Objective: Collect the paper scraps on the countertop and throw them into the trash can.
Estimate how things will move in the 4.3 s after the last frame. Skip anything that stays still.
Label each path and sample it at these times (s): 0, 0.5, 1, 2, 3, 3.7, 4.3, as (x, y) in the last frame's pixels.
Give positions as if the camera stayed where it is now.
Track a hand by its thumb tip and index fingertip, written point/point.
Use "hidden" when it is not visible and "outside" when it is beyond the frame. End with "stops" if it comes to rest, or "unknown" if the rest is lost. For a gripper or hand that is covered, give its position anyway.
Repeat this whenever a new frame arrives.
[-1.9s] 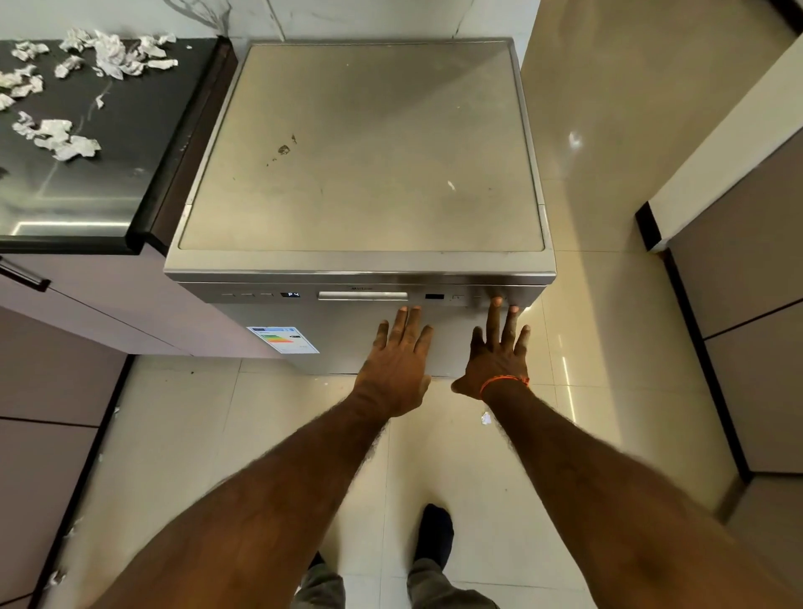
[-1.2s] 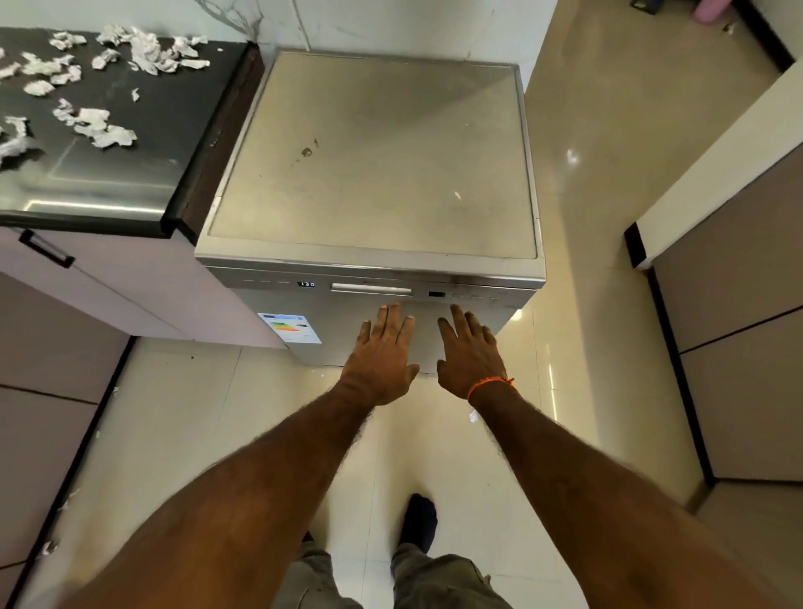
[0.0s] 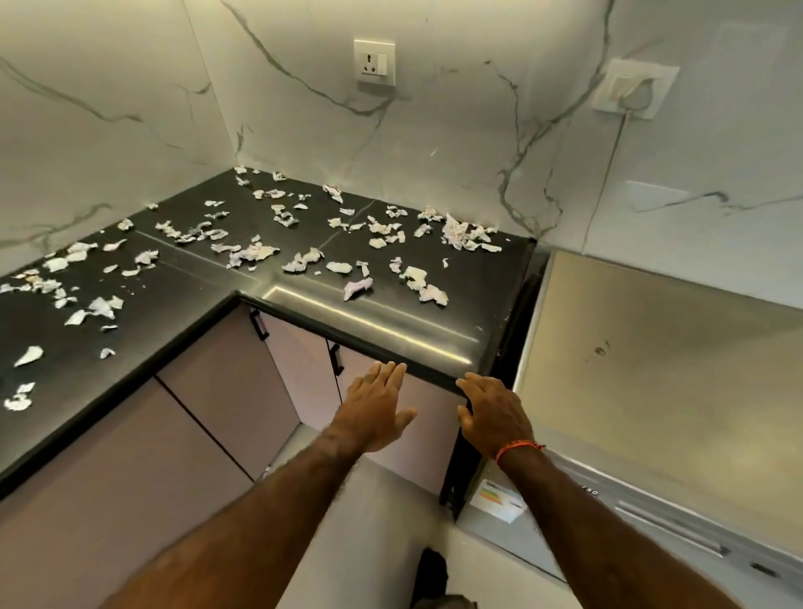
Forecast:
white paper scraps: (383, 239) (383, 239) (395, 283) (419, 287) (389, 263) (363, 269) (326, 266)
left hand: (415, 410)/(402, 361) (384, 345)/(388, 320) (358, 288)/(352, 258) (440, 265)/(435, 238) (390, 228)/(376, 217) (384, 246)/(378, 227) (351, 245)/(339, 227)
right hand: (462, 413)/(460, 384) (417, 311)/(440, 298) (388, 269)/(402, 258) (460, 232)/(470, 235) (389, 208)/(390, 209) (403, 218)/(410, 225) (349, 219)/(349, 221)

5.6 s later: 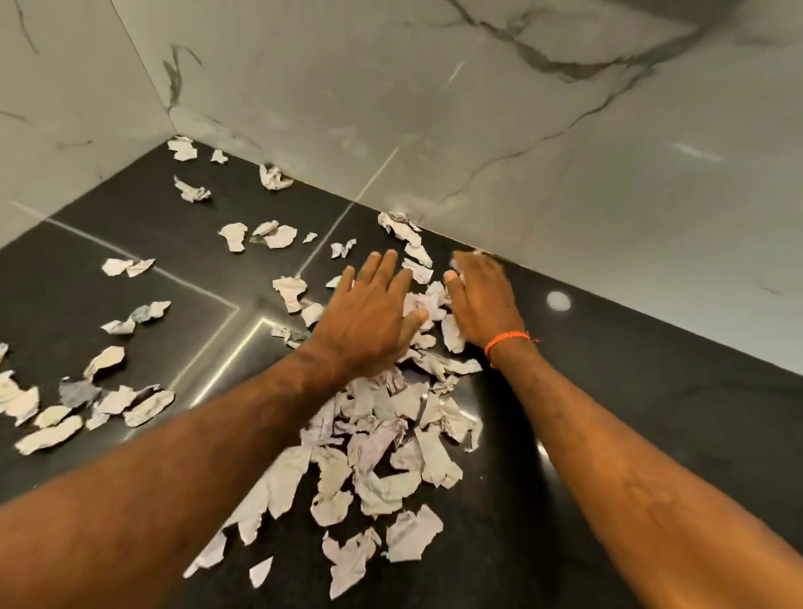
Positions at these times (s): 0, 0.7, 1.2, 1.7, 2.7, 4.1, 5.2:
white paper scraps: (383, 402) (335, 352) (295, 290) (231, 250) (269, 411) hidden hidden
left hand: (424, 307)/(407, 263) (279, 248)/(279, 232) (217, 223)/(181, 179) (165, 191)/(155, 171) (250, 319)/(259, 332) outside unknown
right hand: (451, 271)/(457, 261) (337, 207)/(328, 204) (248, 182)/(244, 182) (174, 160)/(166, 148) (308, 308)/(297, 302) outside outside

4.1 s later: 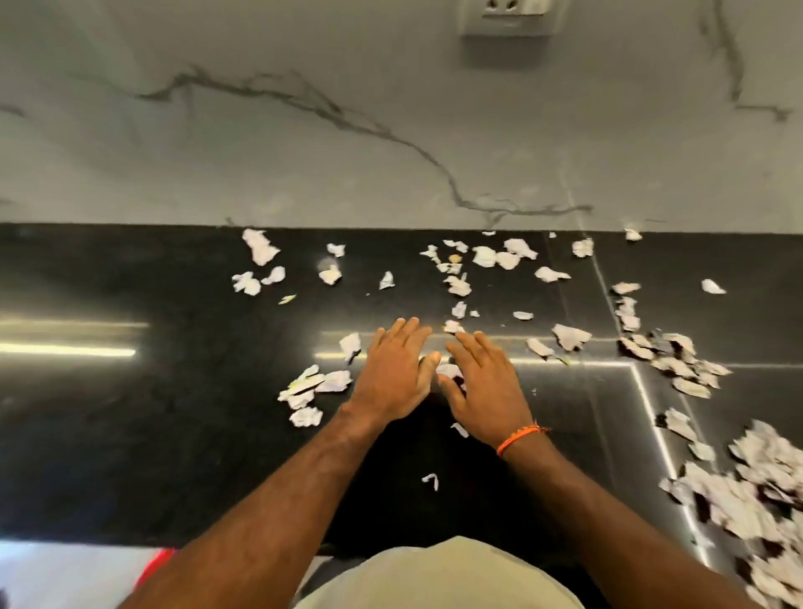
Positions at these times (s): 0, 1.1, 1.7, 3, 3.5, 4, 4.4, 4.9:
left hand: (436, 354)/(427, 328) (291, 384)/(286, 365) (281, 314)/(232, 280) (493, 280)/(482, 249) (516, 264)/(519, 247) (553, 263)/(559, 249) (581, 267)/(585, 255) (620, 294)/(614, 280)
right hand: (442, 376)/(449, 345) (348, 407)/(381, 353) (310, 319)/(339, 287) (513, 281)/(516, 278) (554, 248)/(541, 246) (617, 231)/(610, 230) (634, 254)/(624, 249) (628, 287)/(618, 273)

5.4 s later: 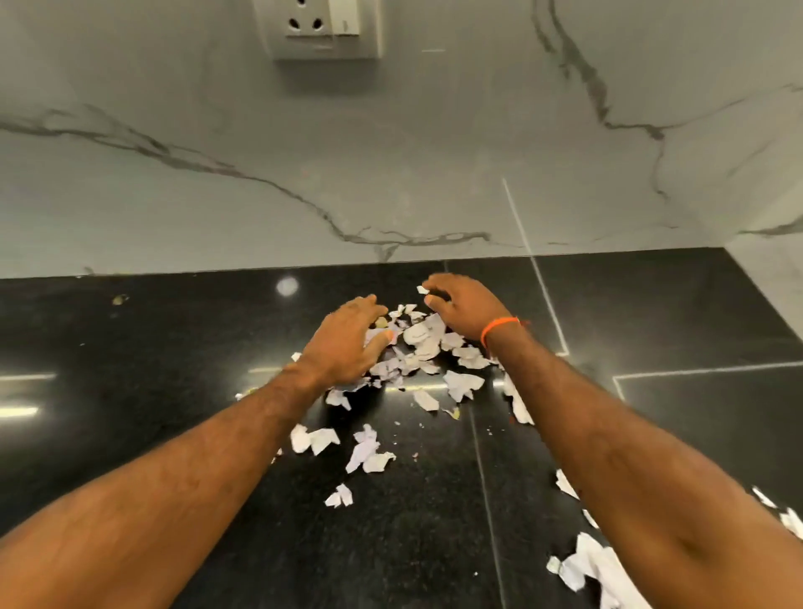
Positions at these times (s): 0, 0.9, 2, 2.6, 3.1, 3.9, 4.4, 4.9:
white paper scraps: (602, 565) (602, 565) (602, 565) (602, 565) (602, 565) outside outside (680, 572)
left hand: (388, 334)/(384, 309) (313, 400)/(305, 369) (377, 422)/(387, 374) (453, 451)/(445, 389) (427, 485)/(419, 411) outside/(714, 596) outside/(733, 556) (693, 560)/(685, 483)
right hand: (428, 299)/(425, 289) (382, 337)/(385, 314) (338, 492)/(426, 440) (426, 517)/(517, 504) (445, 503)/(533, 470) outside outside (767, 504)/(745, 481)

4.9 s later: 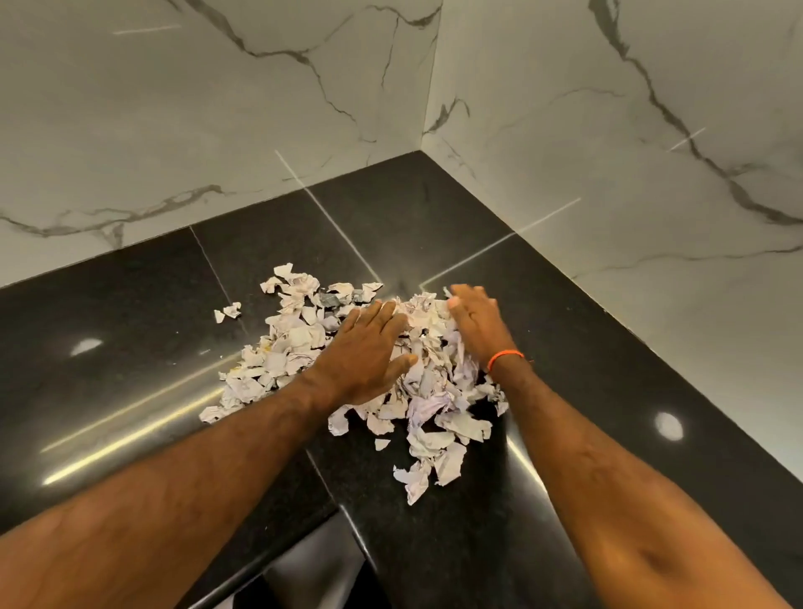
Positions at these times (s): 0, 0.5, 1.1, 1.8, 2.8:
white paper scraps: (389, 358) (352, 360) (339, 371) (365, 364) (376, 310)
left hand: (414, 353)/(404, 309) (311, 292)/(288, 267) (274, 310)/(261, 292) (349, 334)/(336, 304) (372, 291)/(367, 271)
right hand: (454, 299)/(451, 295) (369, 292)/(369, 301) (335, 293)/(333, 288) (385, 330)/(411, 312) (379, 278)/(381, 274)

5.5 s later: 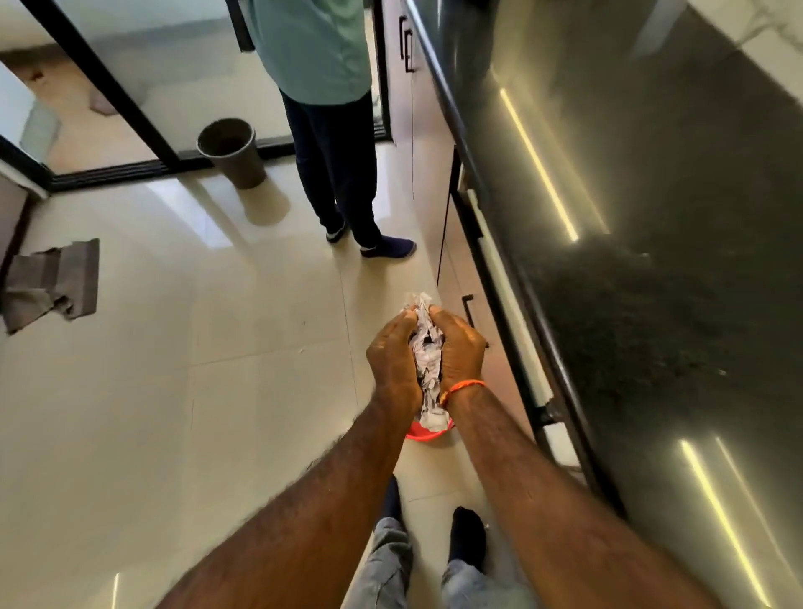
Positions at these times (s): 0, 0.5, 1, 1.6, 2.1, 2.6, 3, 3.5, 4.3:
white paper scraps: (427, 355) (421, 386) (419, 410) (419, 410) (419, 410) (419, 410) (419, 410) (419, 410) hidden
left hand: (421, 316)/(424, 319) (411, 357)/(412, 357) (404, 378)/(408, 375) (399, 372)/(386, 379) (409, 400)/(378, 367) (530, 397)/(513, 330) (710, 538)/(716, 449) outside unknown

